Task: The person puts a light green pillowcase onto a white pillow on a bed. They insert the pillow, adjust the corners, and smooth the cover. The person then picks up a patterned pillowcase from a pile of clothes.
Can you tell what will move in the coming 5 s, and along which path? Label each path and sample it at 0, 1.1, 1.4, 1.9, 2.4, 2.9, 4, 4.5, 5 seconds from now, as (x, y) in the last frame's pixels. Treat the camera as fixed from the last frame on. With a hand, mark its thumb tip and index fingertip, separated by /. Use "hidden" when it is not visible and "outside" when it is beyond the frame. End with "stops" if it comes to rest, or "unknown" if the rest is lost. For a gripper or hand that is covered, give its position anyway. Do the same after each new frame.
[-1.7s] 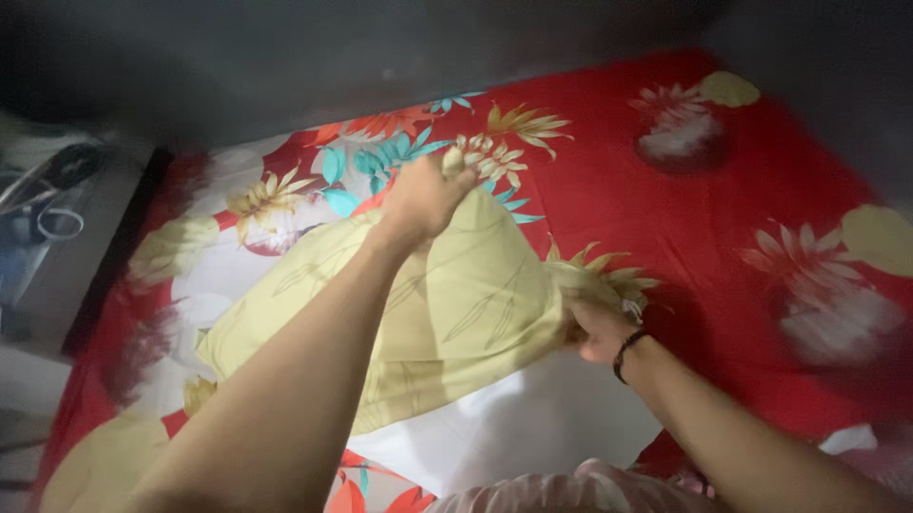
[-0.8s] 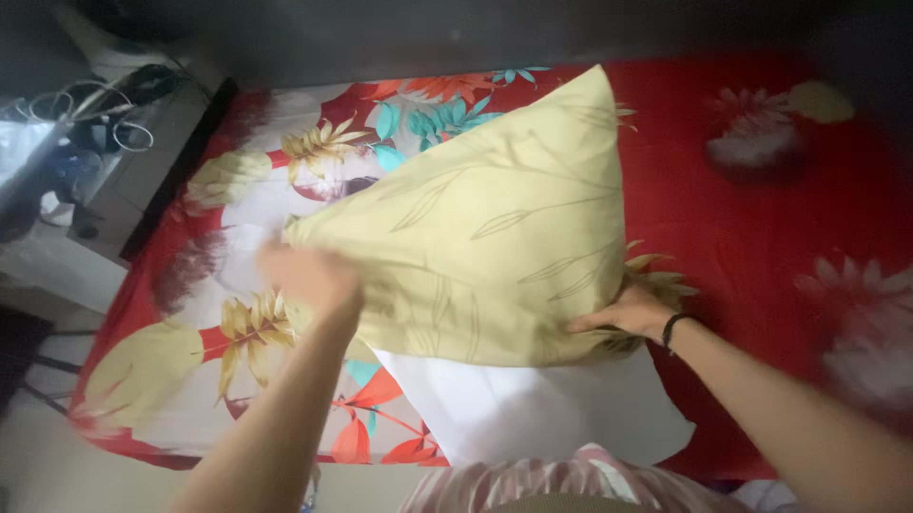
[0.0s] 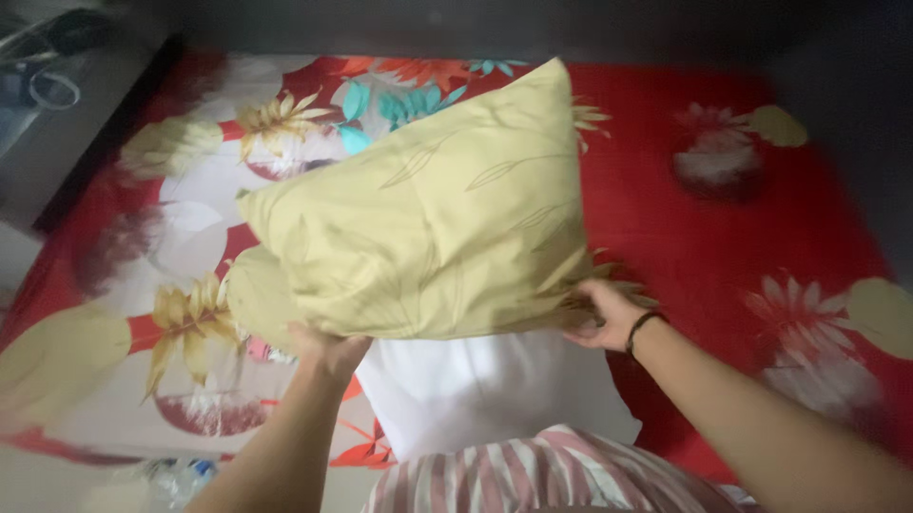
light green pillowcase: (435, 221) (465, 229) (451, 227) (438, 151) (424, 246) (419, 227) (384, 147) (391, 149) (379, 200)
white pillow: (478, 378) (519, 391) (506, 393) (498, 343) (485, 387) (478, 382) (495, 281) (499, 273) (519, 302)
left hand: (292, 303)/(341, 269) (350, 328)/(356, 332) (349, 313)/(357, 315) (318, 210)/(316, 223) (311, 320)/(323, 302) (329, 316)/(331, 312) (372, 196)/(365, 204) (391, 210)/(403, 225) (405, 282)/(392, 279)
right hand: (581, 285)/(587, 299) (592, 325)/(600, 324) (590, 323)/(602, 325) (579, 217)/(580, 229) (563, 275)/(569, 273) (548, 270)/(555, 250) (465, 226)/(449, 172) (437, 225)/(413, 191) (430, 258)/(425, 242)

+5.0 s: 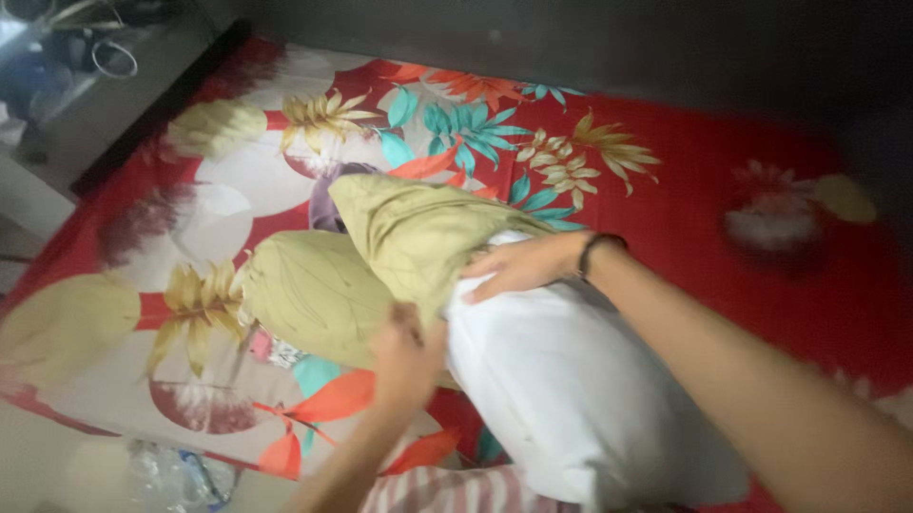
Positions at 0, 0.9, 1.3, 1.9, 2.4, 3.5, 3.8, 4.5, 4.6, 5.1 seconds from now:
light green pillowcase: (421, 228) (445, 289) (428, 271) (474, 271) (461, 273) (488, 249) (445, 262) (444, 269) stops
white pillow: (564, 363) (582, 434) (531, 442) (500, 480) (529, 454) (492, 426) (468, 417) (513, 407) (511, 419) (510, 418)
left hand: (438, 322)/(423, 315) (445, 381)/(419, 362) (482, 335)/(482, 303) (468, 331)/(478, 305) (515, 303)/(520, 279) (451, 317)/(463, 288) (295, 432)/(308, 394) (316, 398)/(306, 400) (307, 415)/(281, 415) (339, 429)/(330, 432)
right hand: (469, 301)/(464, 277) (578, 320)/(575, 311) (569, 336)/(588, 326) (486, 361)/(501, 353) (590, 389)/(599, 338) (578, 427)/(581, 414) (573, 403)/(576, 397) (608, 386)/(605, 388) (610, 406)/(605, 408) (572, 392)/(565, 395)

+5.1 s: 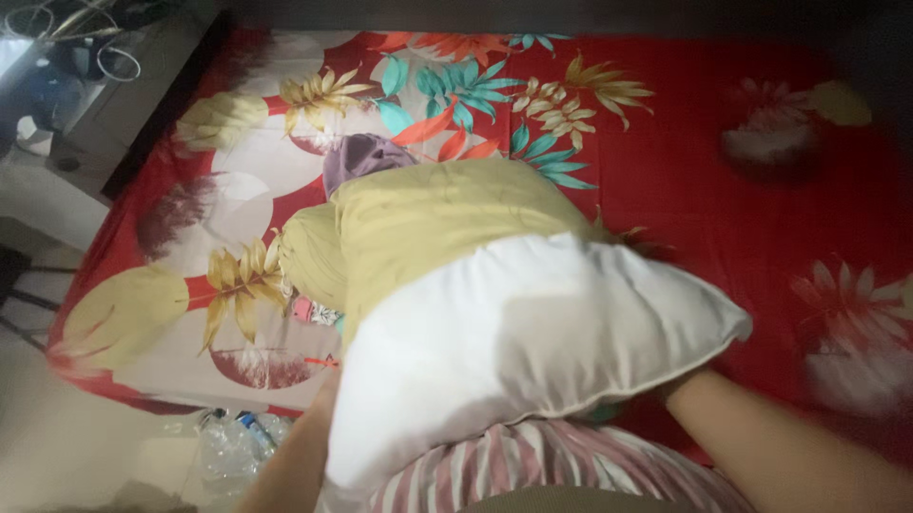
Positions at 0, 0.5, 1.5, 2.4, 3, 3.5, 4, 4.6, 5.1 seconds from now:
light green pillowcase: (442, 211) (440, 215) (433, 214) (437, 271) (456, 313) (458, 315) (456, 297) (462, 325) (472, 370)
white pillow: (514, 328) (497, 332) (500, 305) (507, 384) (495, 452) (495, 459) (500, 415) (516, 467) (537, 493)
left hand: (368, 357)/(360, 364) (384, 358)/(385, 364) (379, 366)/(390, 369) (353, 379)/(320, 361) (290, 488)/(286, 456) (342, 478)/(346, 472) outside outside outside
right hand: (564, 296)/(560, 304) (569, 309)/(564, 317) (612, 313)/(605, 317) (639, 324)/(630, 330) (657, 335)/(661, 323) (622, 379)/(604, 402) (659, 333)/(656, 326) (677, 400)/(676, 403) (693, 426)/(681, 426)

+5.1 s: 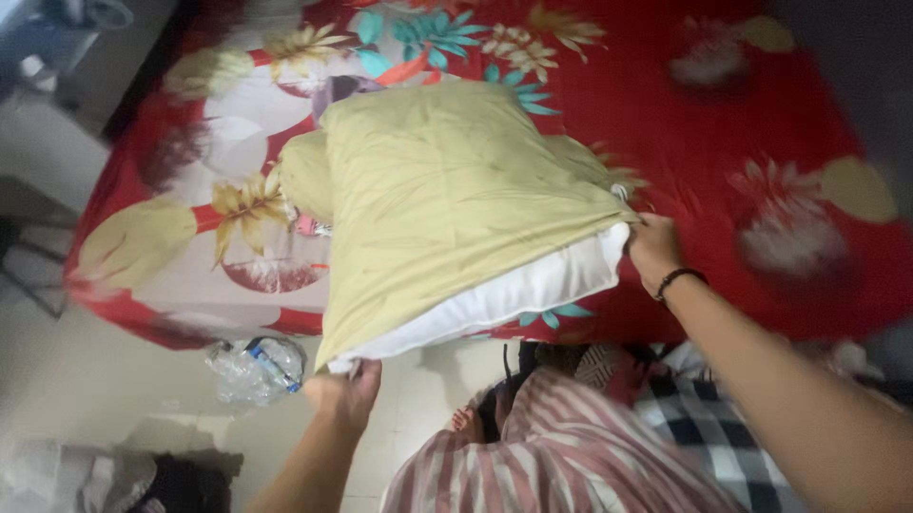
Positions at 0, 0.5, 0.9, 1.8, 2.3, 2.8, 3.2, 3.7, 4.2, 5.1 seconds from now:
light green pillowcase: (449, 195) (442, 188) (445, 198) (436, 164) (435, 174) (422, 141) (432, 160) (444, 128) (459, 109) (455, 148)
white pillow: (506, 292) (498, 276) (499, 284) (498, 207) (489, 233) (453, 197) (441, 230) (452, 184) (468, 160) (495, 218)
left hand: (313, 361)/(343, 338) (350, 292)/(377, 291) (436, 275)/(450, 284) (456, 216)/(468, 215) (437, 239)/(446, 236) (459, 272)/(444, 236) (424, 274)/(402, 243) (356, 237)/(349, 229) (349, 210)/(353, 183) (399, 252)/(387, 239)
right hand: (626, 224)/(618, 230) (613, 213)/(603, 206) (622, 235)/(623, 202) (563, 273)/(559, 246) (588, 291)/(590, 274) (567, 226)/(570, 197) (581, 231)/(579, 210) (601, 213)/(607, 194) (601, 187)/(610, 175) (562, 234)/(585, 227)

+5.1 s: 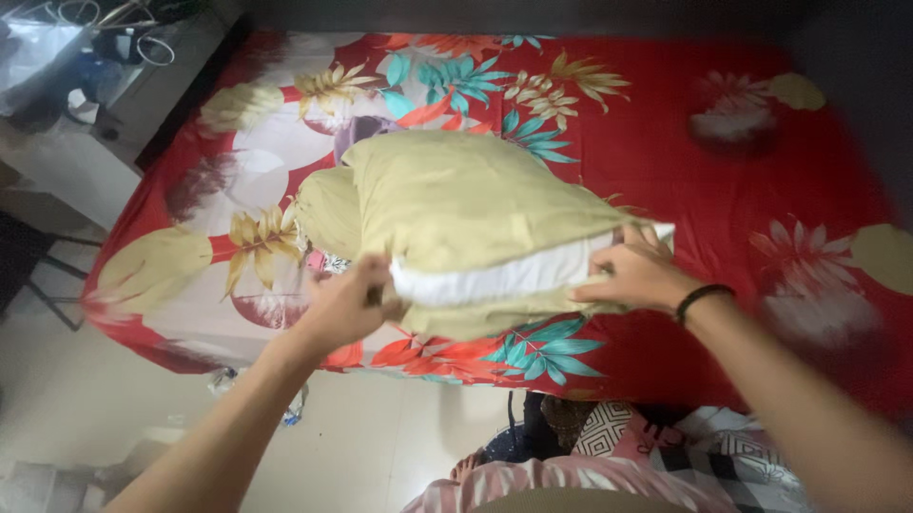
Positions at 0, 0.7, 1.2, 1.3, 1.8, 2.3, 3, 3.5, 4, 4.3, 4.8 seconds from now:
light green pillowcase: (471, 207) (479, 220) (479, 219) (479, 218) (480, 217) (473, 218) (437, 252) (447, 257) (426, 257) (425, 250) (463, 224)
white pillow: (506, 278) (608, 289) (594, 269) (594, 258) (573, 277) (550, 285) (370, 334) (374, 350) (466, 379) (478, 375) (485, 328)
left hand: (409, 307)/(398, 292) (433, 268)/(415, 281) (433, 275)/(429, 241) (430, 264)/(430, 246) (415, 201)/(413, 197) (403, 269)/(392, 212) (376, 346)/(371, 351) (363, 362)/(356, 367) (339, 358)/(327, 362) (322, 333)/(322, 351) (391, 260)/(386, 281)
right hand: (575, 297)/(599, 291) (471, 293)/(491, 278) (448, 297)/(456, 290) (447, 283)/(451, 270) (450, 287)/(446, 285) (418, 301)/(417, 254) (373, 335)/(358, 310) (363, 364)/(339, 343) (372, 372)/(338, 361) (386, 364)/(362, 362) (385, 273)/(374, 253)

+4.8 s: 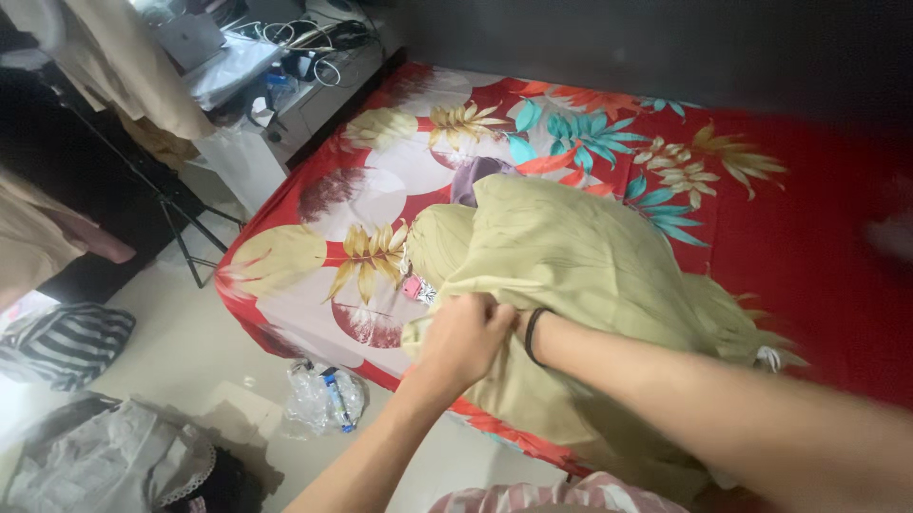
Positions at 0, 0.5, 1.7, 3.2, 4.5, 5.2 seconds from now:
light green pillowcase: (578, 285) (567, 272) (586, 191) (569, 202) (551, 235) (561, 227)
white pillow: (572, 393) (581, 355) (706, 188) (600, 249) (576, 276) hidden
left hand: (506, 307)/(493, 324) (466, 284)/(462, 300) (683, 166)/(676, 171) (668, 335)/(700, 322) (528, 307)/(524, 298) (481, 228)/(483, 215)
right hand: (485, 311)/(477, 288) (638, 338)/(647, 317) (713, 223)/(724, 192) (625, 210)/(644, 237) (640, 279)/(658, 273) (681, 262)/(674, 246)

